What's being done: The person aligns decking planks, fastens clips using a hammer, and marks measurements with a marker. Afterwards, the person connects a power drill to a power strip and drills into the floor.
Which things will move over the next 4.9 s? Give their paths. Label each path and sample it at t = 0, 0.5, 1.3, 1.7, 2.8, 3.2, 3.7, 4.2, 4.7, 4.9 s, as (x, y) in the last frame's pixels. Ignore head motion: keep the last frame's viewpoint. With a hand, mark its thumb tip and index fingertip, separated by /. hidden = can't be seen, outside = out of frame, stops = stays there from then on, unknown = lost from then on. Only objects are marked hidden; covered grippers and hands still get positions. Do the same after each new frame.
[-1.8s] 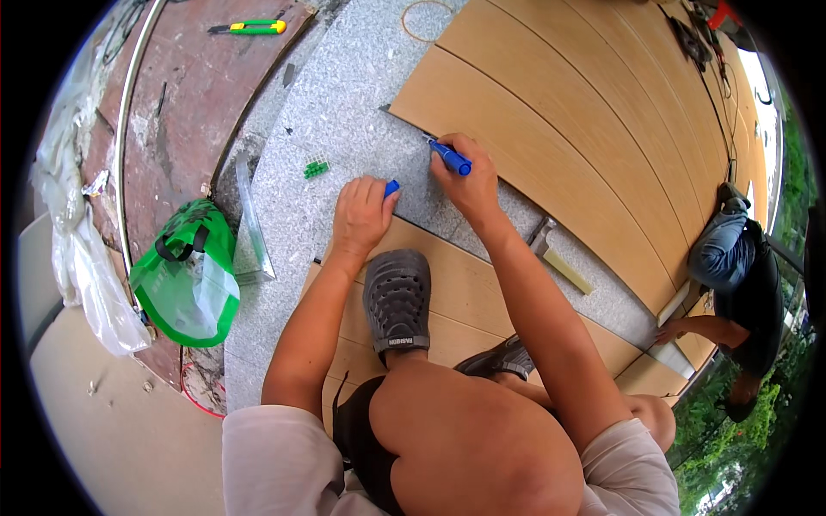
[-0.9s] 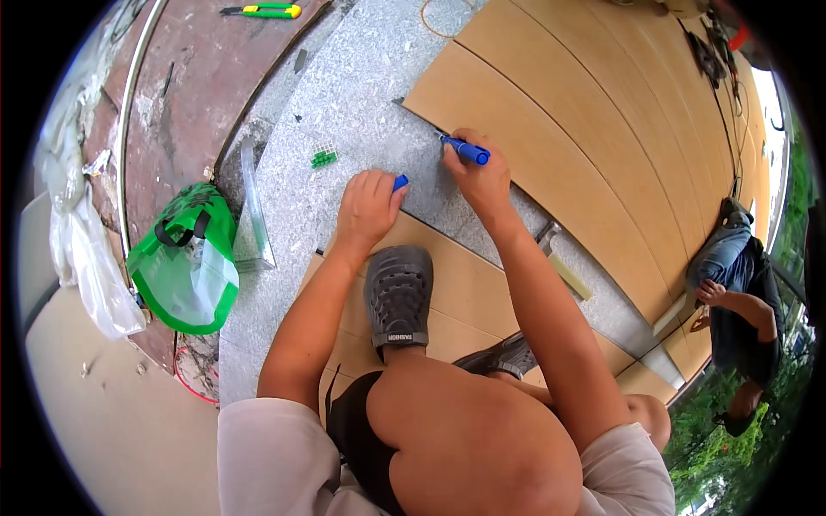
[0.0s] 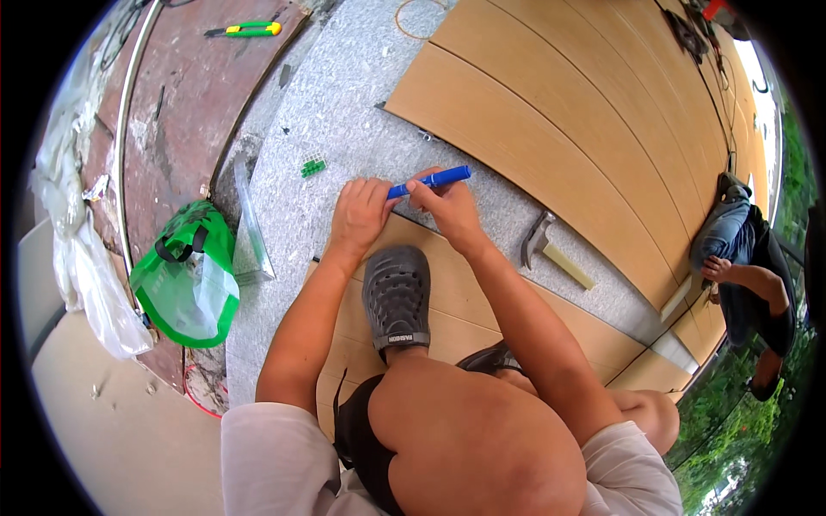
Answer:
blue marker: (436, 179) (436, 173) (532, 121) stops
blue marker cap: (396, 192) (401, 194) (507, 124) stops
claw hammer: (558, 257) (558, 257) (558, 257) (555, 251) (416, 161) (409, 164) (409, 161) (408, 163) (425, 168) (411, 168)
left hand: (394, 199)/(390, 189) (397, 205)/(393, 191) (417, 145)/(418, 130) (403, 143)/(407, 135) (380, 113)/(379, 108) stops
right hand: (411, 184)/(414, 188) (409, 180)/(413, 198) (544, 186)/(544, 196) (557, 263)/(563, 250) (452, 208)/(454, 178) (440, 224)/(446, 193) (453, 200)/(451, 170) (441, 220)/(449, 190) (469, 202)/(467, 175) (444, 219)/(450, 188)

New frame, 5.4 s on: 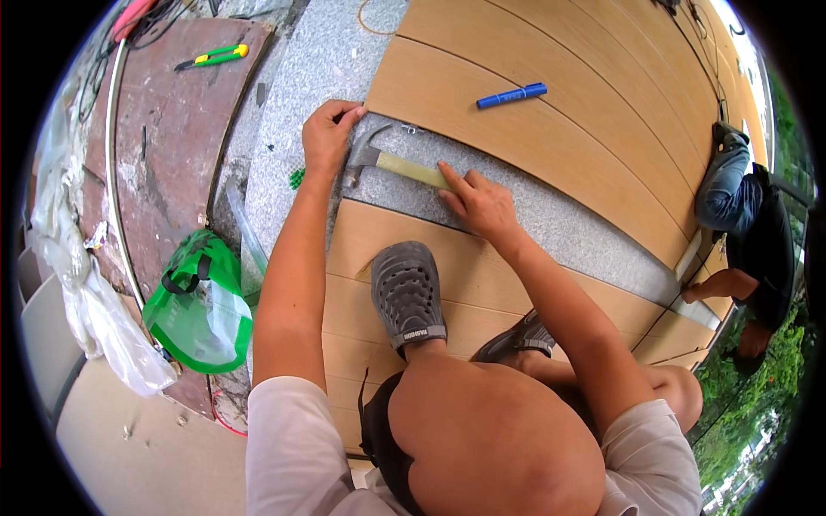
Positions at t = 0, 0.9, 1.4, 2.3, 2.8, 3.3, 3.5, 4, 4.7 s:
claw hammer: (396, 165) (397, 178) (414, 169) (551, 231) (582, 255) (608, 283) (640, 288) stops
small metal decking clip: (409, 128) (409, 128) (417, 139) (481, 194) (481, 194) (481, 194) (481, 194) (481, 194) hidden
left hand: (362, 110)/(358, 107) (363, 108)/(359, 105) (361, 111)/(358, 108) (336, 114)/(333, 114) (344, 128)/(336, 133) (365, 250)/(358, 238) (297, 257)/(296, 248) outside unknown
right hand: (448, 194)/(445, 167) (439, 219)/(443, 191) (456, 214)/(461, 186) (576, 266)/(587, 264) (586, 291)/(597, 296) (596, 258)/(594, 255) (700, 234)/(683, 228) (649, 484)/(630, 471) (795, 344)/(788, 343)

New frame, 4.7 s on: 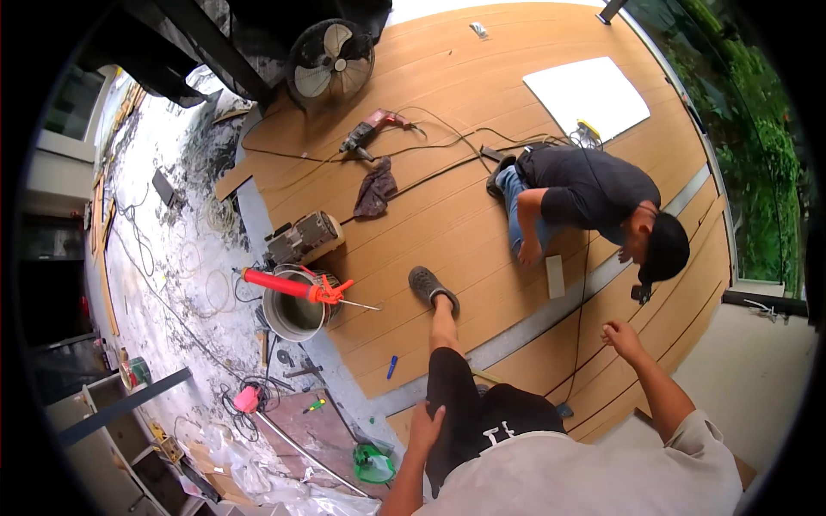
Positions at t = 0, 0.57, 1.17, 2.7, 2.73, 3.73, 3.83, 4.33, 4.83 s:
red and black power drill: (365, 132) (365, 132) (365, 132) (375, 274) (379, 290) (453, 447) (445, 446) (447, 361) (425, 290)
left hand: (440, 409)/(426, 403) (383, 291)/(379, 293) (364, 172)/(362, 177) (402, 330)/(392, 328) (409, 341)/(398, 339) (449, 440)/(439, 436) (447, 445)/(439, 442) (459, 383)/(467, 390) (436, 308)/(440, 313)
right hand: (602, 328)/(599, 328) (532, 224)/(534, 229) (411, 104)/(413, 106) (494, 252)/(459, 245) (505, 269)/(466, 256) (520, 426)/(484, 411) (510, 422)/(486, 405) (493, 334)/(493, 312) (460, 264)/(461, 259)

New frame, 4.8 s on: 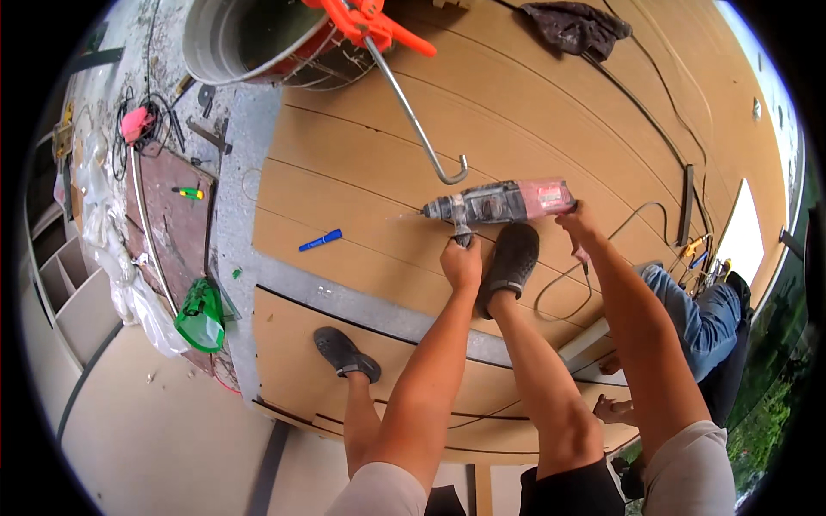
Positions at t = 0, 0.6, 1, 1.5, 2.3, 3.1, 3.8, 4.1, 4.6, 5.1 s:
left hand: (476, 234)/(472, 244) (455, 287)/(456, 276) (252, 446)/(255, 447) (190, 446)/(197, 433) (56, 182)/(61, 186) unknown
right hand: (558, 219)/(563, 215) (537, 286)/(545, 260) (416, 483)/(435, 455) (310, 396)/(338, 388) unknown

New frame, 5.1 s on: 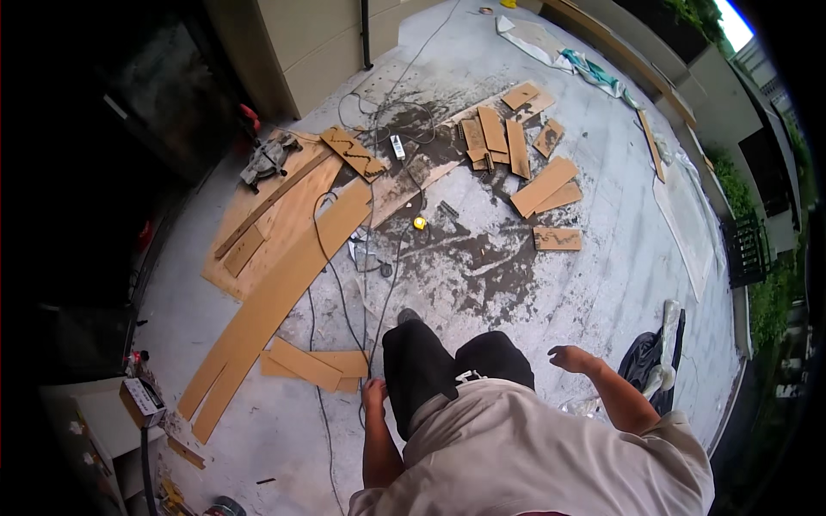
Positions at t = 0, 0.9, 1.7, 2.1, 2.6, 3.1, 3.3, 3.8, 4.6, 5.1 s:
white power strip with black cord: (398, 147) (398, 147) (414, 126) (438, 125) (459, 176) (648, 449) (736, 455) (717, 472) (511, 436) (490, 455)
grey power cable with dark plug: (396, 143) (396, 143) (428, 126) (433, 111) hidden hidden hidden hidden hidden hidden
left hand: (384, 380)/(384, 379) (493, 281)/(501, 285) (506, 216)/(508, 219) (442, 149)/(458, 147) (471, 182)/(475, 182) (656, 449)/(624, 452) (754, 426)/(731, 461) (739, 436)/(720, 451) (515, 434)/(503, 422) (499, 462)/(487, 451)
right hand: (554, 358)/(553, 351) (442, 142)/(445, 145) (438, 136)/(439, 139) (467, 110)/(465, 113) (495, 95)/(499, 96) (477, 126)/(474, 130) (412, 189)/(412, 187) (322, 395)/(324, 393) (417, 471)/(414, 467) (453, 471)/(455, 471)

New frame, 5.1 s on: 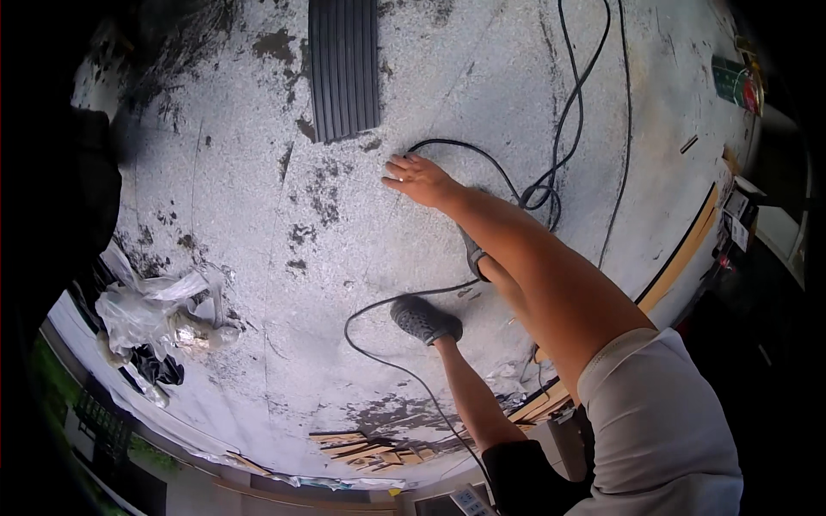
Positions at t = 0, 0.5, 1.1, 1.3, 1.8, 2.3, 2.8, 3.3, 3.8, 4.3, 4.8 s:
white power strip with black cord: (470, 503) (451, 477) hidden hidden hidden hidden hidden hidden hidden hidden hidden
right hand: (401, 184)/(394, 178) (565, 255)/(579, 241) unknown

